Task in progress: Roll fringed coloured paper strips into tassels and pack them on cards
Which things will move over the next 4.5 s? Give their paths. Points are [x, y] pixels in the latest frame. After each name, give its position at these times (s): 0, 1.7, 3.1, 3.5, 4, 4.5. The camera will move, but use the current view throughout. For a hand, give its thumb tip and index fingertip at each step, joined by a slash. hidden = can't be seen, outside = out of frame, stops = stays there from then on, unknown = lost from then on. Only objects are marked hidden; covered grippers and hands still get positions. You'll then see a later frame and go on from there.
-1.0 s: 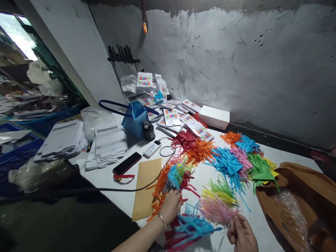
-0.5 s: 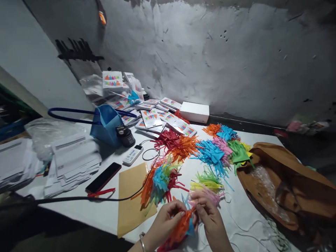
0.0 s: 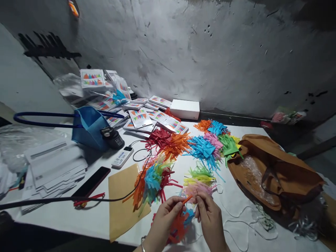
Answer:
orange paper tassel: [178, 220] [234, 205] [225, 204] stops
blue paper tassel: [188, 216] [233, 190] [236, 198] stops
red paper tassel: [172, 237] [214, 203] [213, 201] stops
green paper tassel: [159, 170] [159, 170] [176, 188] [171, 186] [167, 194] [172, 193]
yellow paper tassel: hidden hidden [180, 186] [186, 181] [190, 185] [190, 185]
blue paper tassel: [152, 179] [152, 179] [173, 178] [159, 175] [177, 207] [146, 198]
white string: [242, 224] [234, 228] [219, 223] [230, 225] [241, 227] [242, 229]
left hand: [184, 203]/[184, 202] [177, 209]/[181, 206] [172, 178]/[174, 176] [163, 174]/[164, 172] [182, 197]/[180, 193] [170, 187]/[171, 178]
right hand: [196, 199]/[192, 200] [248, 197]/[252, 197] [183, 216]/[184, 224] [189, 213]/[188, 221] [200, 201]/[196, 202] [196, 209]/[191, 212]

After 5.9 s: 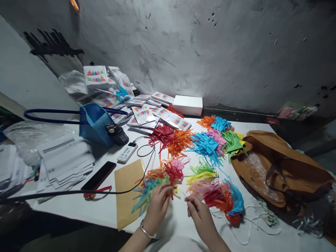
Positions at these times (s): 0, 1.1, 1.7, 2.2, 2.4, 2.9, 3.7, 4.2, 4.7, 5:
green paper tassel: [155, 189] [185, 201] [186, 220] [187, 220] [186, 222] [169, 209] [178, 204] stops
yellow paper tassel: [193, 181] [193, 181] [193, 181] [193, 181] [193, 181] [193, 181] [193, 181] [167, 170] [179, 193] [179, 195]
pink paper tassel: [177, 165] [177, 165] [177, 165] [177, 165] [177, 165] [177, 165] [177, 165] [173, 166] [182, 182] [185, 196]
red paper tassel: [173, 175] [173, 175] [173, 175] [173, 175] [173, 175] [173, 175] [160, 173] [159, 173] [168, 186] [168, 186]
white string: [246, 225] [250, 223] [252, 222] [252, 222] [252, 221] [248, 220] [244, 210] [246, 215] [250, 221] [251, 223]
left hand: [168, 196]/[174, 191] [189, 208]/[190, 194] [188, 200]/[187, 197] [189, 201]/[188, 197] [189, 202]/[189, 200] [192, 223]/[199, 223] [163, 175]/[163, 174] [167, 176]/[167, 178] [169, 184]/[170, 183] [181, 197]/[185, 191]
right hand: [189, 203]/[185, 203] [193, 200]/[188, 201] [197, 203]/[192, 202] [198, 203]/[192, 201] [195, 204]/[191, 207] [202, 192]/[201, 196] [194, 193]/[193, 199] [191, 195]/[190, 200] [191, 181]/[189, 183] [187, 186]/[186, 190]

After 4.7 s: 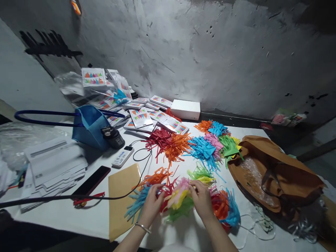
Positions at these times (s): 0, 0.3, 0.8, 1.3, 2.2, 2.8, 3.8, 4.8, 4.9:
yellow paper tassel: [178, 200] [178, 200] [180, 207] [173, 220] [176, 226] [176, 230] [195, 226] stops
pink paper tassel: [181, 188] [183, 202] [184, 196] [183, 205] [184, 209] [184, 208] [184, 202] [183, 201] [187, 201]
left hand: [167, 191]/[167, 189] [178, 203]/[183, 197] [182, 207]/[185, 194] [181, 197]/[183, 194] [181, 199]/[180, 198] [183, 202]/[182, 205] [180, 207]/[184, 203] [182, 199]/[183, 198] unknown
right hand: [189, 186]/[187, 189] [185, 192]/[184, 196] [185, 198]/[184, 201] [185, 203]/[181, 206] [186, 205]/[183, 210] [185, 205]/[183, 212] [208, 199]/[207, 204] [192, 212]/[188, 215] [192, 212]/[187, 214]

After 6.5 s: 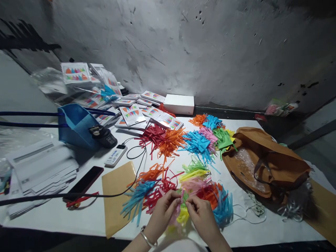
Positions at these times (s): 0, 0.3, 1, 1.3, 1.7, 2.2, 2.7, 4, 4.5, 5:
pink paper tassel: [174, 216] [173, 212] [156, 211] [171, 227] [171, 227] [171, 227] [171, 227] hidden hidden hidden
red paper tassel: [159, 193] [159, 193] [159, 193] [159, 193] [157, 191] [165, 223] [170, 215] [172, 219] [172, 226] [172, 226]
blue paper tassel: [138, 195] [138, 195] [138, 195] [138, 195] [138, 195] [138, 195] [138, 195] [138, 195] [156, 186] [167, 210]
left hand: [181, 199]/[182, 200] [180, 202]/[182, 205] [185, 223]/[188, 227] [177, 192]/[180, 194] [161, 181]/[162, 180] [175, 202]/[175, 205] [177, 202]/[176, 204] [173, 203]/[179, 201] [165, 185]/[168, 182] [176, 196]/[178, 191]
right hand: [187, 202]/[184, 208] [186, 204]/[185, 211] [198, 191]/[195, 196] [200, 192]/[198, 194] [202, 192]/[199, 194] [183, 201]/[178, 201] [187, 200]/[182, 201] [208, 185]/[207, 187] [188, 196]/[185, 194] [182, 201]/[178, 201]

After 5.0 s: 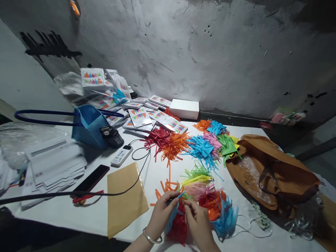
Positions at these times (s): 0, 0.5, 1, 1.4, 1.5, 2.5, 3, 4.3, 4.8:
blue paper tassel: [226, 219] [226, 219] [226, 219] [226, 219] [226, 219] [226, 219] [226, 219] [226, 219] [203, 194]
red paper tassel: [179, 225] [179, 225] [179, 225] [179, 225] [179, 225] hidden hidden [184, 231] hidden
blue paper tassel: [173, 210] [178, 205] [180, 217] [179, 231] [179, 231] [179, 231] [179, 231] [189, 225] [164, 218]
orange paper tassel: [166, 191] [166, 191] [166, 191] [168, 194] [169, 193] [183, 210] [181, 217] [180, 226] [169, 184]
white string: [247, 227] [248, 228] [247, 227] [247, 226] [247, 225] [249, 226] [250, 227] [249, 226] [241, 203]
left hand: [180, 199]/[182, 195] [182, 205]/[183, 204] [183, 218]/[188, 217] [177, 187]/[178, 189] [177, 186]/[176, 189] [184, 204]/[185, 204] [185, 203]/[185, 203] [186, 220]/[194, 213] [179, 185]/[183, 187]
right hand: [186, 204]/[181, 205] [186, 206]/[184, 211] [188, 205]/[187, 208] [198, 199]/[195, 203] [195, 201]/[192, 204] [188, 205]/[187, 215] [189, 207]/[186, 213] [204, 192]/[201, 198] [298, 204]/[295, 206]

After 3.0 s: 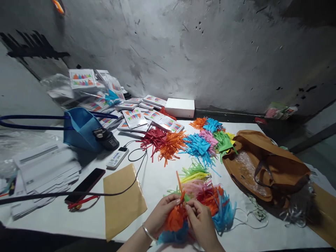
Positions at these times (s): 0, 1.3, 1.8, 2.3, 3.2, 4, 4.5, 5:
blue paper tassel: [224, 213] [224, 213] [199, 191] [198, 186] [176, 166] [181, 165] stops
pink paper tassel: [196, 188] [196, 188] hidden hidden [179, 192] [183, 193] stops
green paper tassel: [196, 170] [196, 170] [196, 170] [196, 170] [190, 179] [196, 181] stops
yellow paper tassel: hidden hidden [182, 206] [179, 199] [165, 198] [180, 199] stops
blue paper tassel: [175, 235] [185, 223] [160, 218] [157, 213] [150, 205] [161, 198] stops
orange paper tassel: [176, 216] [176, 224] [166, 184] [165, 179] [150, 176] [158, 174] stops
white string: [244, 220] [243, 218] [235, 197] [241, 196] [247, 194] [224, 204] [228, 208] [217, 214]
left hand: [181, 201]/[181, 201] [183, 217]/[191, 211] [176, 184]/[180, 185] [182, 179]/[182, 182] [166, 173]/[168, 175] [228, 222]/[228, 220] [164, 173]/[165, 174] [177, 177]/[180, 178]
right hand: [185, 204]/[183, 211] [199, 189]/[197, 195] [288, 195]/[286, 197] unknown

